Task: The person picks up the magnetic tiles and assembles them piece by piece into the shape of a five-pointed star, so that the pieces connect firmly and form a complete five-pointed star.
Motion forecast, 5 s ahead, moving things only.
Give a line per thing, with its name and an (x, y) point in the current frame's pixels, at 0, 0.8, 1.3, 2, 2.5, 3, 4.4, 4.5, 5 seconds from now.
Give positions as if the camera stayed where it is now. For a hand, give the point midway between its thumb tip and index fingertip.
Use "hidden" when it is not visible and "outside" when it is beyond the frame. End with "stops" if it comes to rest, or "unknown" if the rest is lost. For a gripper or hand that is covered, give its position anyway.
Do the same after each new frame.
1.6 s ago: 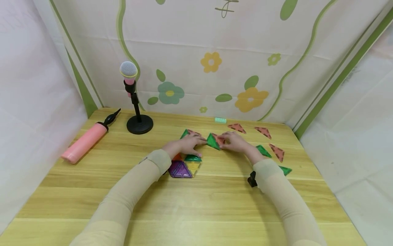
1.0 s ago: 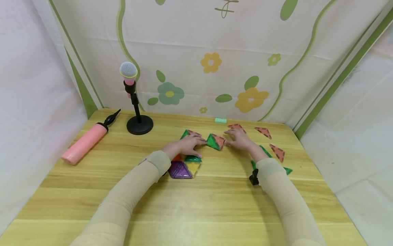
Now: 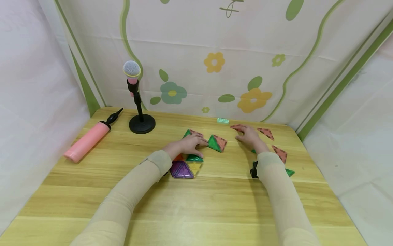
pink triangular magnetic tile: (236, 127) (237, 134) (237, 140) (232, 149) (227, 152) (225, 155) (222, 157) stops
green triangular magnetic tile: (254, 151) (254, 151) (254, 151) (254, 151) (254, 151) (254, 151) (252, 149) (248, 149) (245, 149)
right hand: (237, 132) (239, 138) (239, 144) (235, 152) (229, 157) (230, 156) (253, 149) (250, 148) (244, 149)

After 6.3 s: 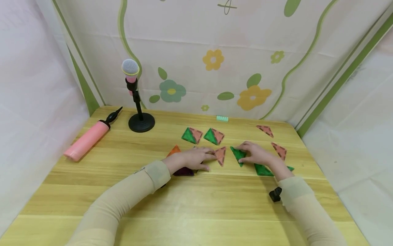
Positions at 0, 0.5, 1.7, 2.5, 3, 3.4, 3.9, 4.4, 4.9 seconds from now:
green triangular magnetic tile: (238, 155) (234, 157) hidden hidden hidden (226, 165) stops
green triangular magnetic tile: (262, 170) (262, 170) (262, 170) (258, 166) (248, 161) (242, 156) (237, 151) (233, 148) (233, 148)
right hand: (237, 156) (231, 157) (245, 159) (254, 166) (244, 161) (238, 155) (232, 149) (230, 146) (244, 146)

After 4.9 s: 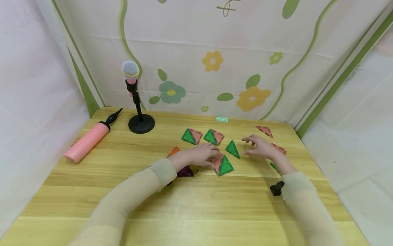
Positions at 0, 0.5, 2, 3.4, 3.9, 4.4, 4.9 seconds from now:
green triangular magnetic tile: (274, 166) (274, 166) (260, 163) (256, 156) (253, 153) (245, 148) (239, 148)
left hand: (219, 162) (227, 158) (226, 159) unknown
right hand: (244, 147) (270, 157) (256, 164) (258, 153) (256, 151) (247, 147) (241, 147)

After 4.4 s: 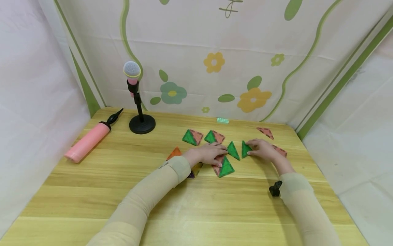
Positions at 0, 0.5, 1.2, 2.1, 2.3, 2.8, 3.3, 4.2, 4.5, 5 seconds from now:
pink triangular magnetic tile: (266, 132) (266, 132) (266, 132) (264, 130) (263, 131) (260, 132) (256, 136) (243, 135) (239, 135) (239, 135)
right hand: (248, 149) (241, 148) (247, 145) (261, 136) (261, 136) (260, 137) (256, 138) (242, 139) (239, 139) (255, 140)

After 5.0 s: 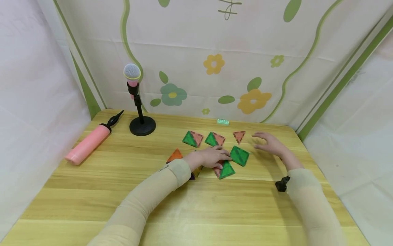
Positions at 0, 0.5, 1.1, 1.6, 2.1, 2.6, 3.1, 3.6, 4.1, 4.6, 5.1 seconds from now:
green triangular magnetic tile: (227, 171) (227, 171) (225, 175) (222, 179) stops
pink triangular magnetic tile: (281, 153) (281, 153) (281, 153) (281, 153) (280, 153) (280, 152) (270, 150) (255, 145) (245, 142) (242, 141) (240, 141)
left hand: (229, 165) (228, 165) (227, 170) (226, 172) (233, 152) (237, 150) (236, 153) (236, 153) (235, 153) (235, 153) (222, 144)
right hand: (255, 141) (274, 152) (243, 142) (238, 143) (265, 145) (278, 154) (269, 151) (254, 145) (243, 142) (239, 140) (236, 135)

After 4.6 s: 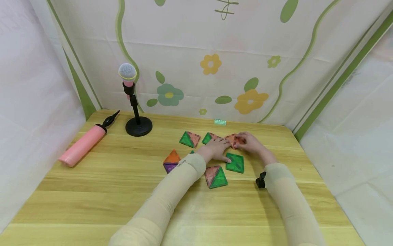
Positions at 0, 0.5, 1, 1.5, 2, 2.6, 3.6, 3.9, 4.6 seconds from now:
joined orange, purple, yellow and teal magnetic tiles: (172, 163) (172, 163) (172, 163) (172, 163) (183, 167) (183, 166) (183, 168) (184, 169) (184, 171)
left hand: (233, 153) (219, 145) (186, 145) (174, 156) (175, 156) (171, 151) (178, 153) (180, 155) (180, 161)
right hand: (236, 141) (233, 135) (211, 143) (193, 157) (191, 158) (194, 153) (191, 155) (189, 157) (189, 159)

